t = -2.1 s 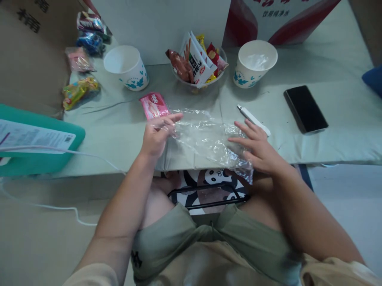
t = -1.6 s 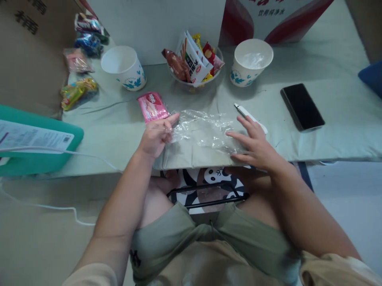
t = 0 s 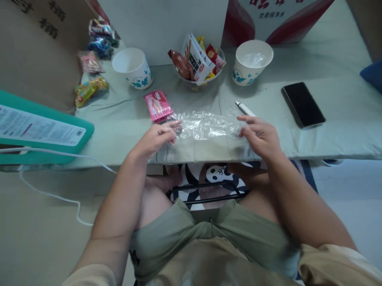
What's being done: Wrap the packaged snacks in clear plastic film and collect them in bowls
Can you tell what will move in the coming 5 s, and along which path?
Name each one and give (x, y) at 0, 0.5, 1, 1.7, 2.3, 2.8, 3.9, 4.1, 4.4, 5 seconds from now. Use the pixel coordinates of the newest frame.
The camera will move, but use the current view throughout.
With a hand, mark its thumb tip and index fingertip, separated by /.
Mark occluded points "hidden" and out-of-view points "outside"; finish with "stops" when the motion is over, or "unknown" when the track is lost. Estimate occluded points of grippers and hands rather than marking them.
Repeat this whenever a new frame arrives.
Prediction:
clear plastic film: (208, 126) (203, 129) (206, 122) (212, 133) (206, 120) (211, 126) (206, 130) (205, 132) (206, 130) (207, 137)
left hand: (177, 136)/(172, 145) (175, 136)/(166, 142) (174, 124)/(172, 132) (178, 135)/(169, 143) (193, 148)/(192, 144) (202, 162)/(210, 146) (186, 131)/(184, 123) (197, 139)/(199, 130) (197, 150)/(203, 138) (189, 137)/(192, 131)
right hand: (239, 129)/(238, 138) (233, 120)/(235, 129) (241, 117)/(242, 123) (245, 124)/(247, 109) (202, 162)/(193, 147) (220, 146)/(218, 146) (225, 132)/(229, 116) (212, 150)/(208, 133) (216, 143)/(212, 144) (223, 133)/(222, 118)

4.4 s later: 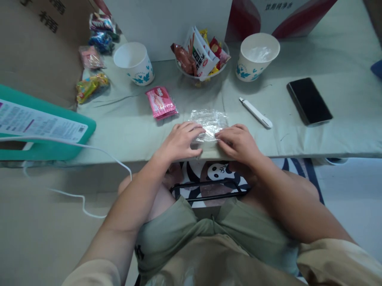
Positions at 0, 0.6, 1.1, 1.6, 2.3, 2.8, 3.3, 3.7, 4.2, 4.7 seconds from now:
clear plastic film: (209, 127) (210, 134) (201, 171) (216, 139) (219, 125) hidden hidden hidden hidden hidden
pink snack packets: (161, 102) (161, 102) (161, 102) (161, 102) (161, 102) hidden hidden hidden (161, 101) (199, 125)
clear plastic film wrapper: (162, 104) (162, 104) (162, 104) (162, 104) (162, 104) hidden hidden hidden (163, 102) (201, 123)
white utility knife: (256, 113) (256, 113) (256, 113) (256, 113) (256, 113) (256, 113) (255, 107) (254, 101) (244, 106) (241, 101)
left hand: (200, 147)/(205, 135) (192, 134)/(195, 128) (187, 121)/(182, 123) (217, 137)/(212, 134) (219, 127)/(207, 112) (264, 42)/(272, 38) unknown
right hand: (219, 140)/(215, 142) (226, 130)/(225, 114) (206, 167)/(197, 166) (220, 139)/(215, 136) (229, 126)/(229, 109) (254, 94)/(258, 89) (265, 88)/(263, 90) (256, 99)/(253, 95) (243, 110)/(243, 107) (235, 101)/(235, 103)

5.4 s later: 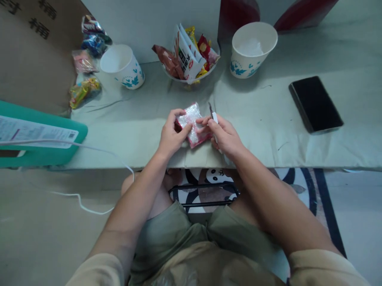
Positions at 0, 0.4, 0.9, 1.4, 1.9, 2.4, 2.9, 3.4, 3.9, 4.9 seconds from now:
pink snack packets: (195, 126) (192, 121) (182, 116) (178, 129) (192, 136) (186, 130) (184, 132) (183, 138) (181, 140) (195, 138)
clear plastic film wrapper: (195, 124) (193, 121) (184, 115) (180, 126) (190, 135) (188, 130) (187, 134) (182, 143) (186, 147) (193, 145)
white utility knife: (216, 122) (215, 136) (209, 140) (237, 120) (254, 120) stops
left hand: (194, 123)/(186, 114) (190, 127)/(184, 121) (180, 123)/(172, 118) (172, 131)/(161, 117) (162, 128)/(163, 118) (170, 131)/(170, 124) (165, 145)/(166, 146) (150, 141)/(151, 137) (159, 153)/(164, 126) (156, 127)/(153, 132)
right hand: (206, 114)/(204, 125) (200, 123)/(204, 139) (193, 141)/(211, 157) (233, 130)/(232, 118) (217, 133)/(209, 127) (214, 136)/(210, 121) (213, 148)/(206, 149) (211, 152)/(210, 133) (208, 136)/(209, 117) (216, 119)/(215, 113)

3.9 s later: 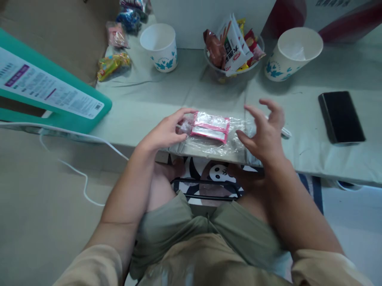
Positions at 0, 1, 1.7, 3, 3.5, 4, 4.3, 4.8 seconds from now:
pink snack packets: (210, 128) (223, 128) (223, 124) outside (217, 23) (218, 22) (218, 22) (225, 31)
clear plastic film wrapper: (214, 135) (219, 134) (223, 116) (218, 118) (213, 117) (212, 118) (213, 122) (216, 125)
left hand: (187, 136)/(195, 112) (187, 111)/(185, 115) (204, 117)/(199, 118) (189, 105)/(188, 112) (190, 104)/(188, 111) (189, 103)/(187, 111) (191, 104)/(190, 111) (195, 104)/(193, 110)
right hand: (237, 128)/(243, 109) (246, 114)/(244, 108) (220, 136)/(231, 112) (263, 10)/(265, 1) (209, 46)/(221, 26) outside (237, 54)/(240, 29) (228, 23)/(225, 17)

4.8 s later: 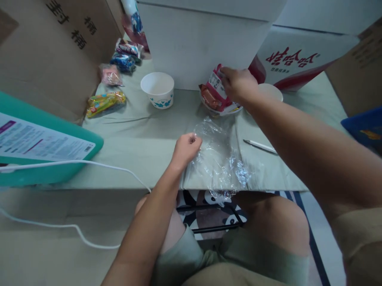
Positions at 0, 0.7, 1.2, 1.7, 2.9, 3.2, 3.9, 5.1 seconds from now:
clear plastic film wrapper: (221, 159) (217, 158) (223, 161) (237, 158) (222, 148) (223, 147) (221, 157) (221, 151)
left hand: (198, 140)/(198, 147) (196, 140)/(195, 144) (185, 155)/(188, 143) (202, 145)/(197, 159) (190, 129)/(203, 135) (213, 151)/(215, 152) (214, 140)/(209, 143) (217, 147)/(207, 134)
right hand: (222, 82)/(217, 77) (233, 193)/(226, 184) (261, 177)/(267, 166) (278, 167)/(273, 163) (225, 152)/(231, 149) (225, 149)/(229, 149) (240, 148)/(237, 147) (232, 157)/(236, 151)

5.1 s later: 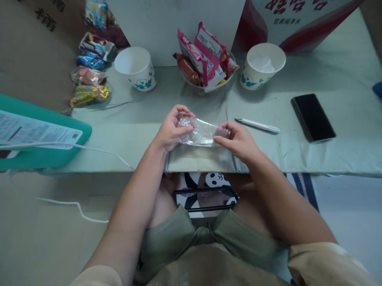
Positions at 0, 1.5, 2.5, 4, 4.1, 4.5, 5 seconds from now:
pink snack packets: (202, 53) (202, 53) (205, 66) (233, 67) (233, 68) (241, 65) (252, 70)
clear plastic film wrapper: (202, 133) hidden (265, 62) stops
clear bowl of snacks: (205, 71) (205, 71) (205, 71) (226, 82) (226, 82) (233, 82) (237, 86)
left hand: (196, 128)/(185, 115) (273, 64)/(272, 63) (223, 54)/(216, 38) (212, 100)/(236, 54) (213, 99)/(238, 54) (227, 103)/(245, 55) (235, 104)/(258, 70)
right hand: (211, 139)/(218, 132) (306, 79)/(291, 89) (252, 86)/(249, 91) unknown

